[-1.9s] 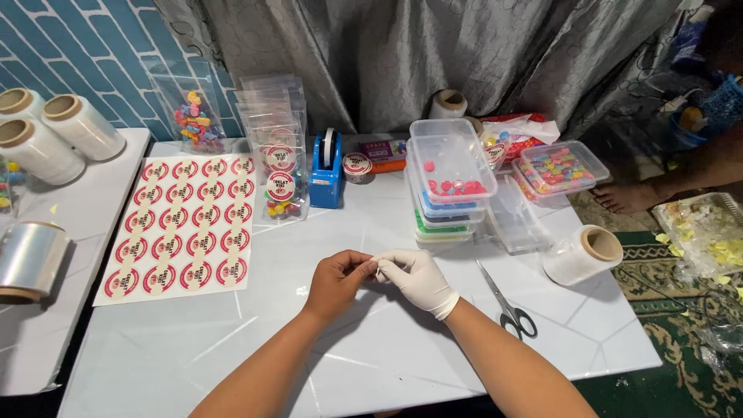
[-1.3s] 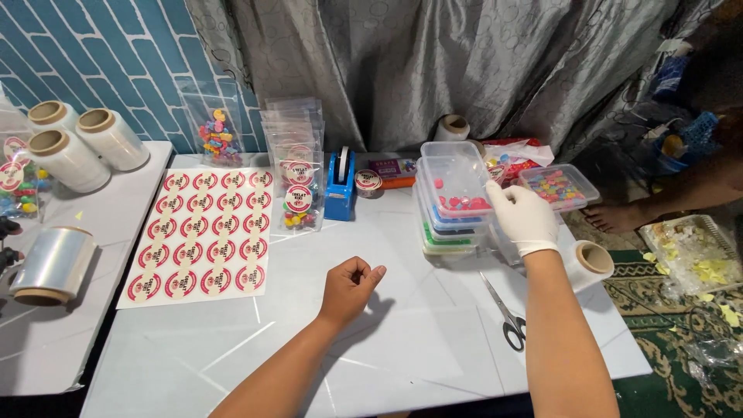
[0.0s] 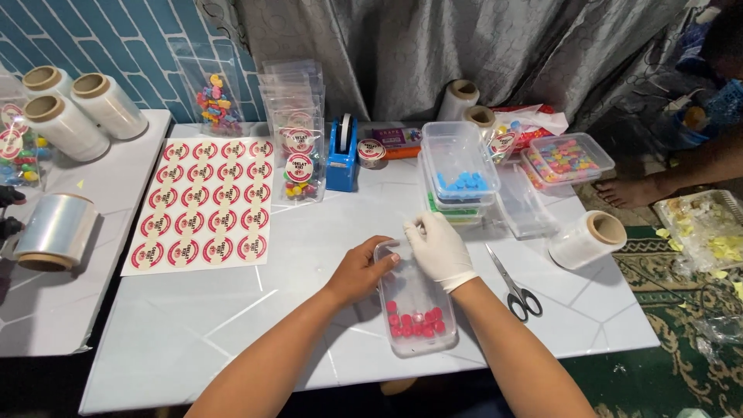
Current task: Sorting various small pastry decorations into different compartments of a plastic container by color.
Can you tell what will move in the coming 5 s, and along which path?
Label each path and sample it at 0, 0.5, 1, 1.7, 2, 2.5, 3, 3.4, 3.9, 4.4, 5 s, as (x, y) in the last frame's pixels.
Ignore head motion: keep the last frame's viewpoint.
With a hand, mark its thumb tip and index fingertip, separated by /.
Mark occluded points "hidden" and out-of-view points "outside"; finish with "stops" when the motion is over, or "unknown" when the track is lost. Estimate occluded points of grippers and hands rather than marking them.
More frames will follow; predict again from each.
left hand: (398, 257)/(399, 247) (395, 259)/(393, 257) (389, 256)/(383, 253) (403, 305)/(393, 249) (402, 294)/(398, 252) (399, 286)/(383, 230) (390, 256)/(400, 229) (388, 263)/(407, 266) (383, 253)/(416, 262) (403, 260)/(414, 256) (392, 277)/(407, 259)
right hand: (405, 224)/(412, 228) (412, 236)/(423, 246) (420, 233)/(428, 246) (419, 229)/(431, 245) (395, 240)/(412, 248) (373, 235)/(390, 250) (387, 230)/(394, 243) (372, 249)/(387, 250) (372, 240)/(390, 252) (399, 233)/(409, 257) (413, 252)/(432, 281)

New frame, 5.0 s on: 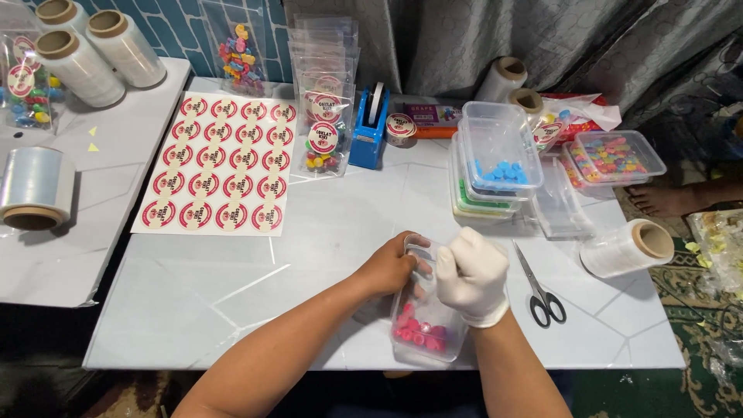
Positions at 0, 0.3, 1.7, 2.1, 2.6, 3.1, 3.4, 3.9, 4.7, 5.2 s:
clear plastic tub of red decorations: (428, 308) (414, 281) (407, 279) (412, 280) (358, 248) (292, 232) (307, 231) (322, 228) (321, 220) (318, 214)
clear plastic lid of the red-decoration tub: (433, 304) (498, 335) (418, 281) (423, 281) (373, 248) (325, 230) (328, 231) (330, 229) (321, 223) (318, 219)
left hand: (412, 266)/(429, 248) (387, 235)/(398, 220) (380, 207)/(383, 215) (395, 214)/(393, 224) (434, 375)/(445, 351) (426, 346)/(428, 322) (430, 331)/(427, 310) (272, 188)/(257, 200) (281, 193)/(280, 186) (282, 188)/(277, 182)
right hand: (444, 245)/(460, 278) (565, 353)/(558, 343) (435, 323)/(448, 247) (432, 347)/(451, 247) (396, 267)/(399, 213) (318, 268)/(351, 199) (340, 262)/(370, 206) (335, 272)/(368, 207) (343, 255)/(348, 208) (337, 250)/(348, 206)

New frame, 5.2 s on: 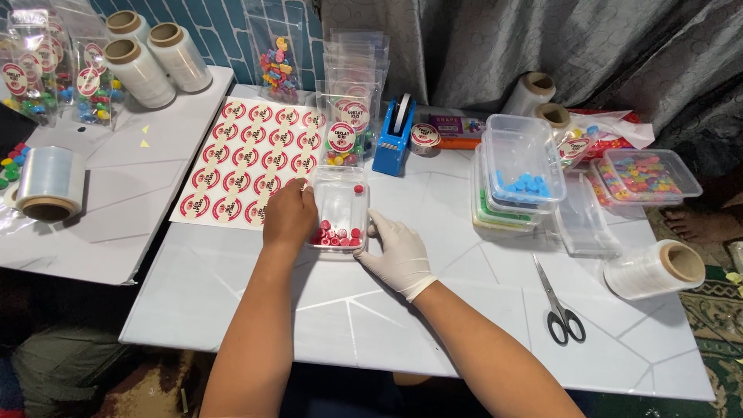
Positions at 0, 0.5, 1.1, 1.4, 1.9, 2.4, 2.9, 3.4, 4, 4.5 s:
clear plastic tub of blue decorations: (522, 164) (522, 166) (506, 159) (363, 213) (392, 233) (414, 260) (427, 296) (425, 302) (431, 309) (430, 307)
clear plastic lid of the blue-decoration tub: (524, 158) (524, 161) (507, 150) (361, 207) (393, 228) (414, 256) (427, 291) (426, 297) (432, 304) (431, 301)
left hand: (307, 189)/(303, 184) (389, 230)/(388, 219) (411, 234)/(408, 220) (301, 201)/(384, 179) (356, 196)/(414, 217) (391, 211)/(443, 241) (422, 234)/(464, 275) (423, 241)/(461, 282) (434, 258)/(467, 292) (427, 247)/(463, 281)
right hand: (355, 252)/(368, 209) (487, 193)/(549, 166) (474, 198)/(512, 174) (361, 272)/(413, 208) (471, 221)/(463, 185) (437, 214)/(431, 205) (420, 214)/(435, 231) (421, 218)/(434, 231) (412, 238)/(440, 242) (419, 221)/(435, 237)

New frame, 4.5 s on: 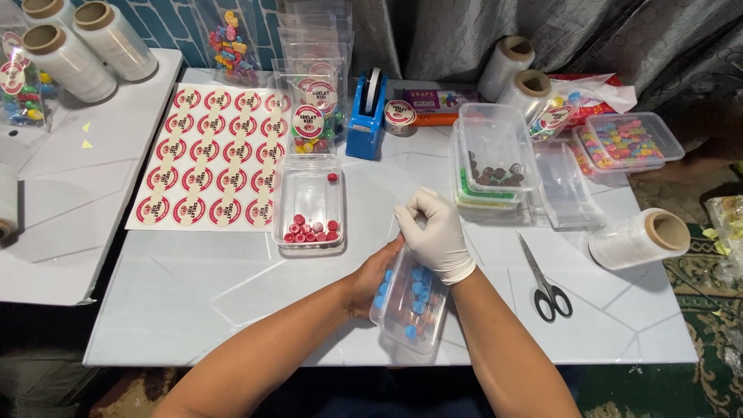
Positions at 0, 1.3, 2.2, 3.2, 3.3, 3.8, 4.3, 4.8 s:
clear plastic tub of blue decorations: (413, 295) (413, 294) (411, 272) (356, 219) (361, 223) (382, 244) (420, 276) (404, 283)
clear plastic lid of the blue-decoration tub: (413, 290) (406, 293) (424, 298) (399, 323) (382, 314) stops
left hand: (406, 236)/(446, 267) (407, 229)/(448, 267) (390, 218)/(438, 248) (300, 191)/(369, 188) (303, 193)/(373, 190) (333, 216)/(397, 200) (286, 223)/(323, 188) (285, 210)/(321, 195)
right hand: (395, 208)/(413, 225) (415, 193)/(421, 218) (497, 217)/(502, 272) (390, 352)/(424, 346) (401, 335)/(417, 322) (358, 314)/(431, 231) (422, 333)/(470, 260) (408, 338)/(447, 261)

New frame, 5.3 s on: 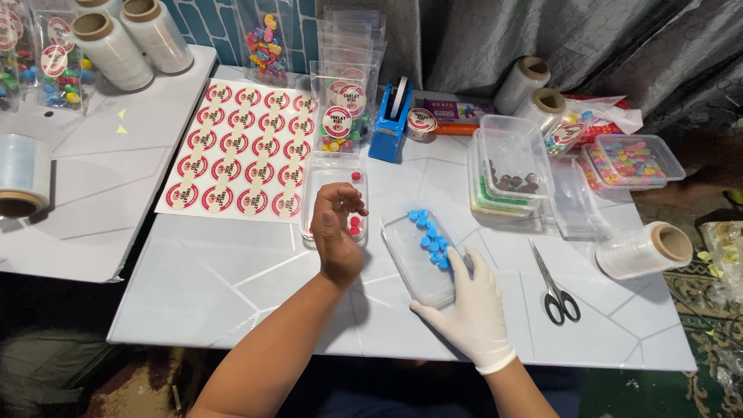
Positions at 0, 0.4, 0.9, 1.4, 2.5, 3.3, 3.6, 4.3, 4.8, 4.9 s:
clear plastic tub of blue decorations: (423, 258) (403, 210) (406, 209) (399, 206) (400, 202) (414, 199) stops
clear plastic lid of the blue-decoration tub: (421, 264) (403, 216) (406, 214) (398, 211) stops
clear lidded tub of brown decorations: (514, 158) (514, 158) (514, 158) (514, 158) (514, 158) (514, 158) (515, 160) (390, 219) (433, 291) (434, 292)
left hand: (328, 212)/(354, 194) (328, 205)/(349, 192) (330, 206)/(350, 194) (332, 205)/(351, 193) (391, 236)/(395, 232) (419, 254)/(425, 244) (440, 273)/(444, 270) (329, 186)/(402, 180) (416, 224)/(466, 262) (417, 225)/(465, 262)
right hand: (412, 306)/(452, 247) (392, 256)/(426, 210) (410, 259)/(431, 241) (406, 251)/(422, 233) (414, 247)/(436, 202) (470, 218)/(491, 194) (477, 191)/(528, 164) (389, 291)/(411, 234) (463, 224)/(458, 234) (464, 220)/(460, 239)

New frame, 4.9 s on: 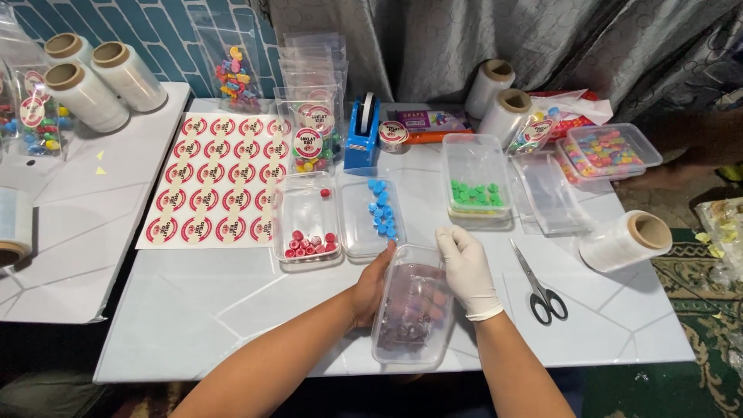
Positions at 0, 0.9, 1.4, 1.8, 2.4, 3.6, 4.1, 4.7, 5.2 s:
left hand: (389, 240)/(442, 272) (392, 248)/(449, 273) (394, 243)/(450, 271) (395, 238)/(447, 274) (405, 243)/(452, 283) (361, 260)/(393, 285) (357, 266)/(389, 287) (410, 248)/(447, 271) (406, 240)/(447, 284)
right hand: (441, 230)/(438, 248) (447, 231)/(456, 259) (457, 224)/(464, 256) (464, 228)/(473, 263) (411, 230)/(436, 250) (392, 224)/(418, 254) (390, 226)/(420, 245) (387, 230)/(416, 255) (411, 232)/(437, 264)

